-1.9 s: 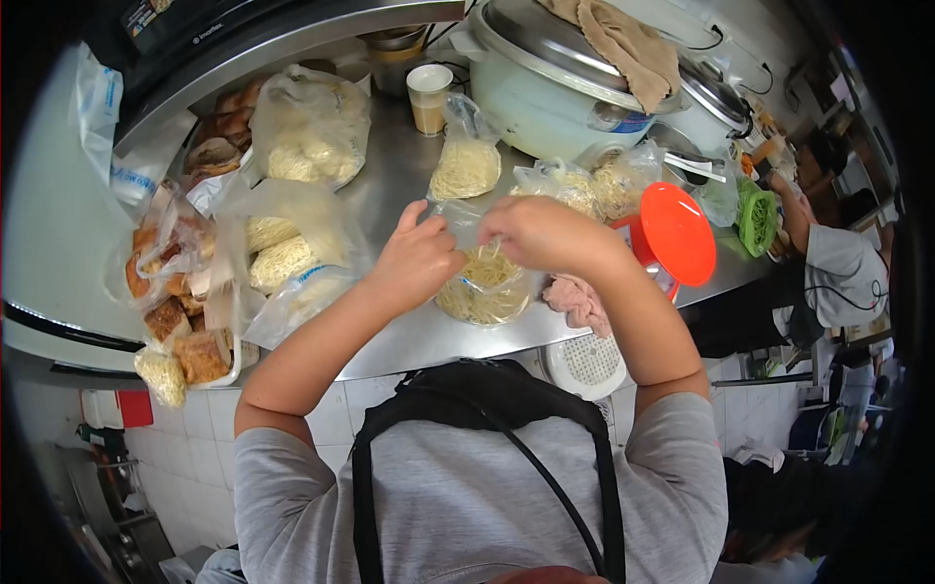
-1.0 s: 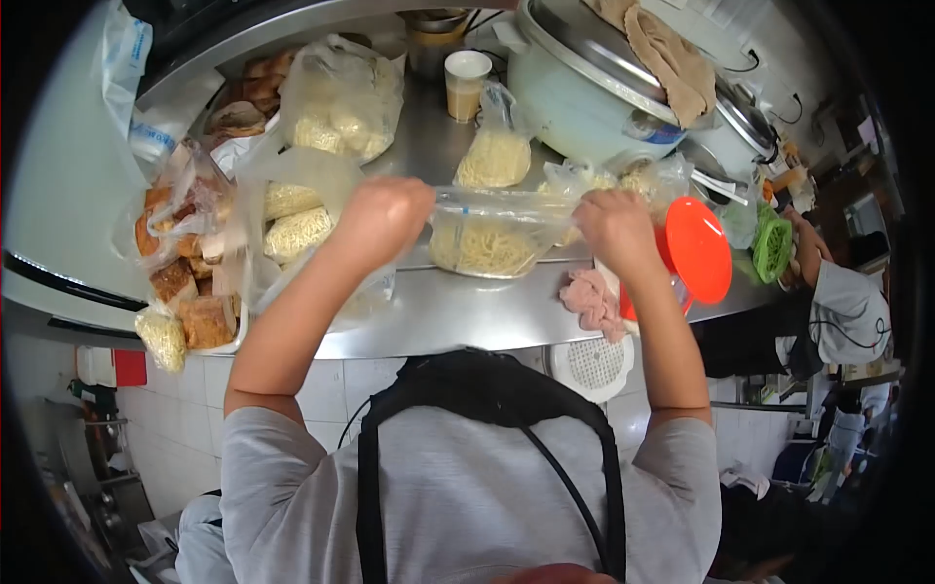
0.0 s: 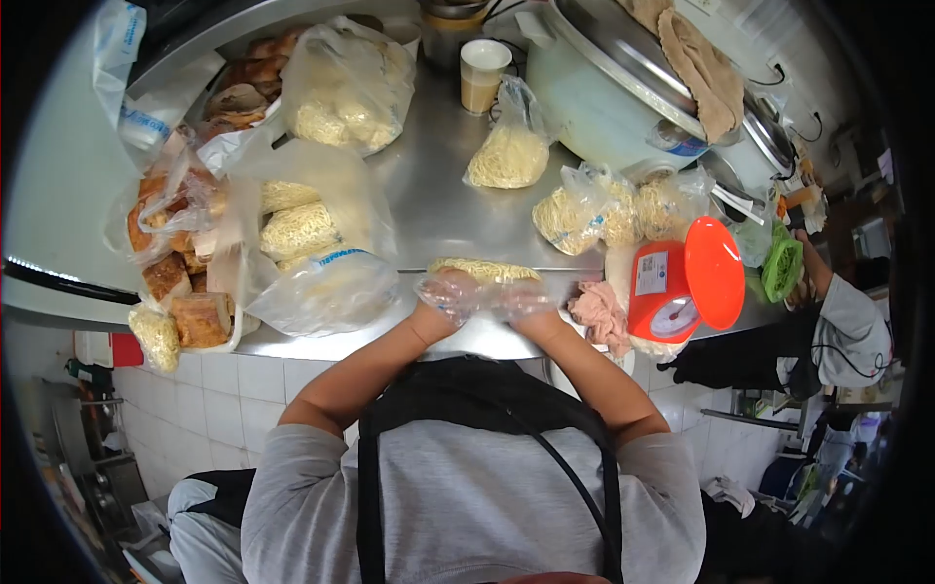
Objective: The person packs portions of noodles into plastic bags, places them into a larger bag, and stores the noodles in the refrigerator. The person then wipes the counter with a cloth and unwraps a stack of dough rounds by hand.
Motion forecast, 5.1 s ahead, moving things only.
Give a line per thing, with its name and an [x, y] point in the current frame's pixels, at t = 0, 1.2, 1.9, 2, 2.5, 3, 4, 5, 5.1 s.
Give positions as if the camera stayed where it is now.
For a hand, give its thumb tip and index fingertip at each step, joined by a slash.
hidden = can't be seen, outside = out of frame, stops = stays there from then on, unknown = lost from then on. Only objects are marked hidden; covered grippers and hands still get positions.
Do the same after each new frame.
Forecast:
small clear bag of noodles: [485, 280] [482, 249] [470, 255] [474, 254] [492, 273] [282, 177] [233, 269] hidden hidden
small clear bag of noodles: [508, 149] [508, 149] [508, 149] [508, 149] [508, 149] [499, 146] [471, 138] [475, 216] [492, 210]
large plastic bag with blue print holding noodle packs: [314, 238] [314, 238] [314, 238] [314, 238] [314, 238] [314, 238] [278, 236] [319, 244] [319, 244]
left hand: [472, 304]/[474, 294] [475, 269]/[462, 244] [427, 242]/[418, 240] [450, 246]/[442, 226] [475, 294]/[475, 267] [315, 304]/[273, 238] [226, 333]/[231, 310] [407, 174]/[410, 171] [403, 128]/[417, 123]
right hand: [497, 299]/[493, 291] [497, 253]/[501, 249] [512, 237]/[514, 252] [514, 238]/[517, 250] [515, 240]/[500, 234] [291, 220]/[315, 118] [384, 159]/[392, 139] [559, 192]/[557, 191] [592, 173]/[592, 170]

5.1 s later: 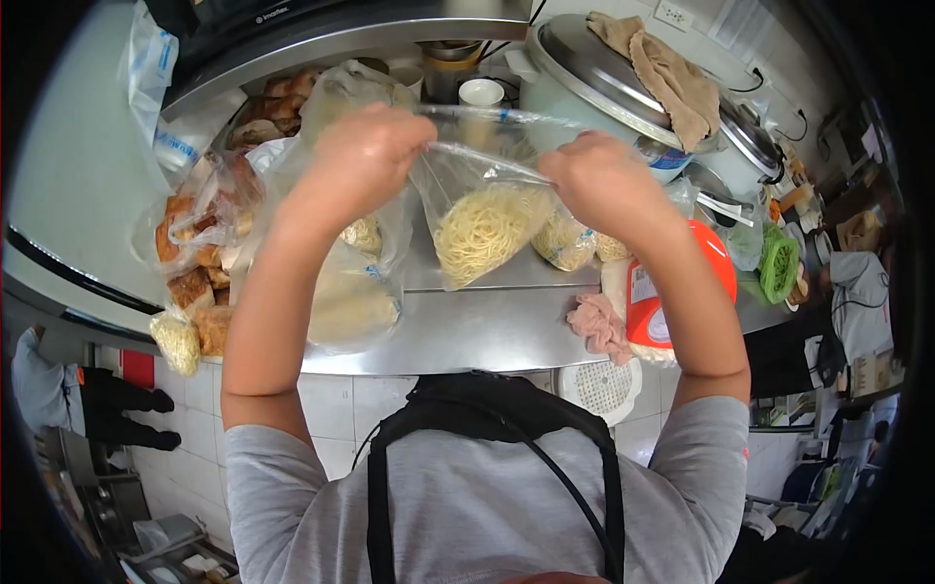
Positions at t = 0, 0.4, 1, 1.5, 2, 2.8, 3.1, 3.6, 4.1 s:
small clear bag of noodles: [485, 219] [506, 242] [739, 257] [743, 281] [765, 286] [763, 296] [746, 267] [551, 265] [506, 274]
left hand: [410, 148]/[420, 145] [498, 159]/[507, 164] [751, 154]/[753, 162] [753, 195]/[781, 206] [749, 244]/[792, 248] [740, 266]/[783, 267] [729, 174]/[729, 171] [503, 198]/[499, 201] [478, 260]/[473, 259]
right hand: [564, 178]/[564, 176] [606, 258]/[619, 249] [791, 261]/[794, 264] [778, 286]/[795, 248] [779, 300]/[803, 256] [772, 285]/[801, 251] [781, 256]/[788, 241] [626, 239]/[620, 231] [499, 289]/[496, 285]

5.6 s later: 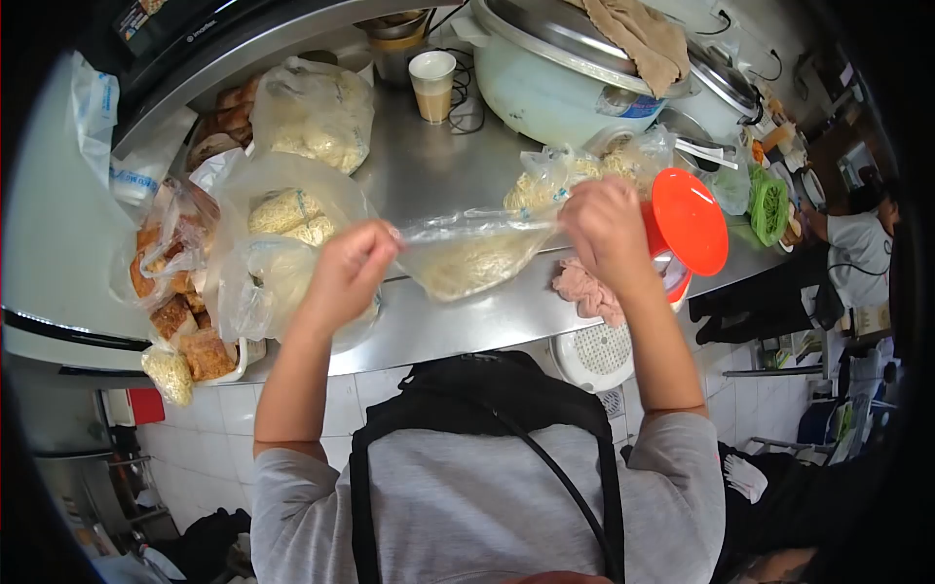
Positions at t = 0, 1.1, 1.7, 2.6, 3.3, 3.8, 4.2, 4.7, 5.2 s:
small clear bag of noodles: [470, 258] [475, 293] [473, 291] [478, 259] [462, 271] [223, 210] hidden hidden hidden
large plastic bag with blue print holding noodle packs: [289, 245] [289, 245] [289, 245] [289, 245] [289, 245] [292, 270] [283, 246] [296, 260] [292, 261]
left hand: [391, 247]/[391, 256] [467, 284]/[460, 283] [475, 288]/[452, 283] [452, 243]/[442, 245] [429, 289]/[447, 287] [287, 303]/[276, 270] [266, 320]/[272, 319] [319, 265]/[327, 264] [286, 238]/[291, 235]
right hand: [564, 236]/[566, 214] [483, 270]/[485, 272] [488, 265]/[497, 276] [513, 244]/[517, 254] [502, 233]/[453, 233] [239, 261]/[235, 188] [312, 337]/[303, 325] [324, 338]/[315, 324] [330, 345]/[331, 338]

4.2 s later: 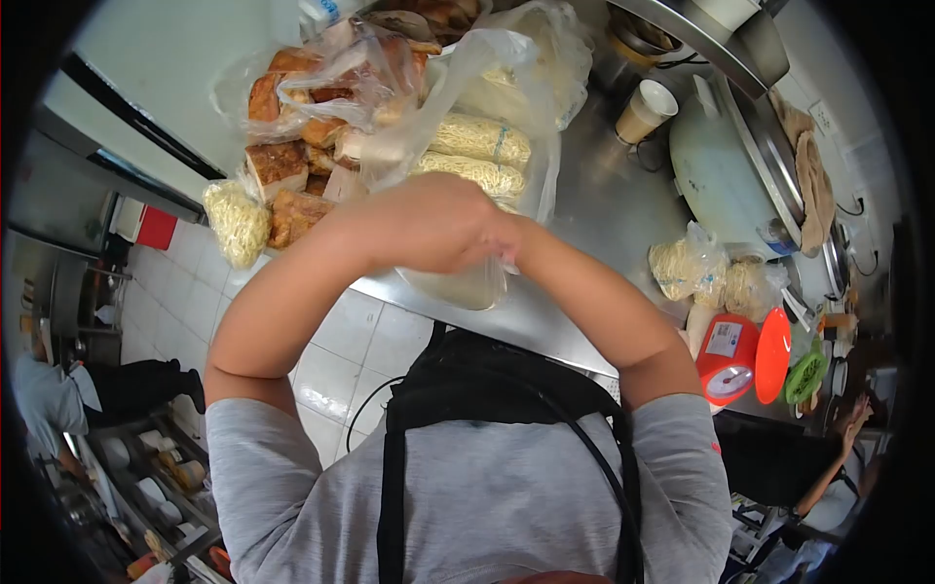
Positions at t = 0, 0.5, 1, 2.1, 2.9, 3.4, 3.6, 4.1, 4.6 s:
small clear bag of noodles: [676, 267] [676, 267] [676, 267] [642, 289] [626, 300] [630, 293] [639, 297] [638, 285] [660, 263]
large plastic bag with blue print holding noodle packs: [475, 168] [481, 191] [482, 190] [504, 208] stops
left hand: [497, 252]/[499, 253] [556, 225]/[568, 232] [546, 179]/[558, 182] [665, 274]/[675, 259] [631, 299]/[626, 297] [619, 301]/[614, 300] [661, 259]/[664, 271] [662, 269]/[666, 267] [687, 194]/[689, 185]
right hand: [451, 275]/[440, 255] [465, 283]/[456, 262] [458, 291]/[457, 283] [749, 269]/[747, 259] [664, 331]/[661, 330] [662, 334]/[661, 333] [689, 312]/[687, 315] [702, 323]/[701, 318] [759, 290]/[755, 290]

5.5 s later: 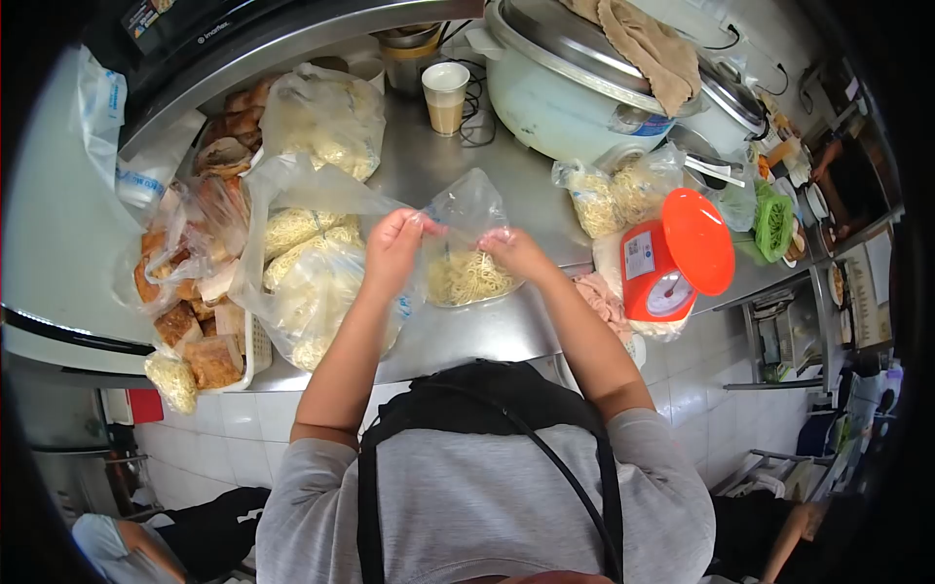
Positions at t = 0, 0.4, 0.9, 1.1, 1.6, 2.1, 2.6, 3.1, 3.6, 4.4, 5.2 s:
small clear bag of noodles: [469, 266] [489, 238] [501, 272] [498, 272] [494, 265] [468, 271] [481, 278] [477, 267] [506, 300] [436, 222] hidden
large plastic bag with blue print holding noodle packs: [317, 266] [317, 266] [317, 266] [317, 266] [317, 266] [317, 266] [317, 266] [317, 266] [317, 266] [317, 266] [279, 282]
left hand: [420, 219]/[425, 213] [487, 260]/[480, 228] [489, 275]/[486, 272] [494, 262]/[481, 272] [487, 264]/[471, 261] [475, 276]/[461, 258] [459, 272]/[452, 282] [474, 265]/[460, 243] [490, 314]/[487, 292] [353, 338]/[317, 272] [278, 404]/[280, 391]
right hand: [480, 252]/[479, 243] [510, 224]/[507, 223] [512, 262]/[520, 273] [507, 250]/[514, 263] [508, 235]/[513, 246] [502, 260]/[505, 254] [506, 266]/[513, 277] [520, 261]/[528, 266] [519, 265]/[510, 265] [428, 264]/[458, 171] [348, 338]/[331, 307]

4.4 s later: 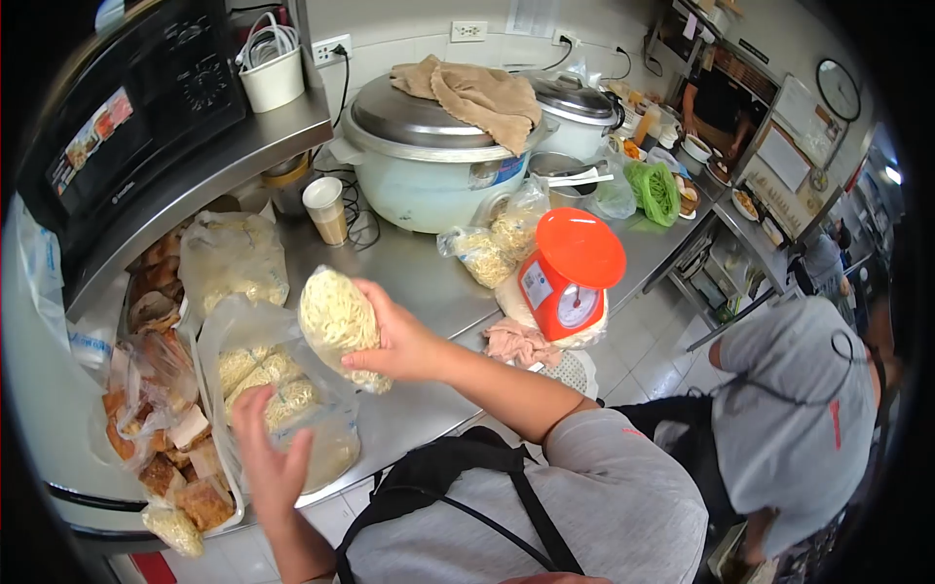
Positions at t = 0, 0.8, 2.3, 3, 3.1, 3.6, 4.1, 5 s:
small clear bag of noodles: [481, 257] [481, 257] [481, 257] [482, 252] [483, 251] [450, 315] [431, 334] [424, 339]
large plastic bag with blue print holding noodle packs: [280, 397] [238, 414] [262, 412] stops
pink cloth: [520, 345] hidden [500, 337] [515, 342] [515, 340] [506, 346] [479, 344] hidden
left hand: [312, 438]/[266, 392] [272, 512]/[270, 501] [271, 507]/[234, 506] [477, 265]/[468, 263] [472, 265]/[466, 265] [414, 289]/[412, 291] [401, 353]/[411, 352] [447, 378]/[440, 356]
right hand: [347, 360]/[346, 280] [314, 449]/[290, 428] [502, 349]/[502, 331] [515, 358]/[515, 341] [515, 358]/[513, 342] [501, 356]/[499, 342] [406, 305]/[398, 277] [443, 341]/[437, 311]

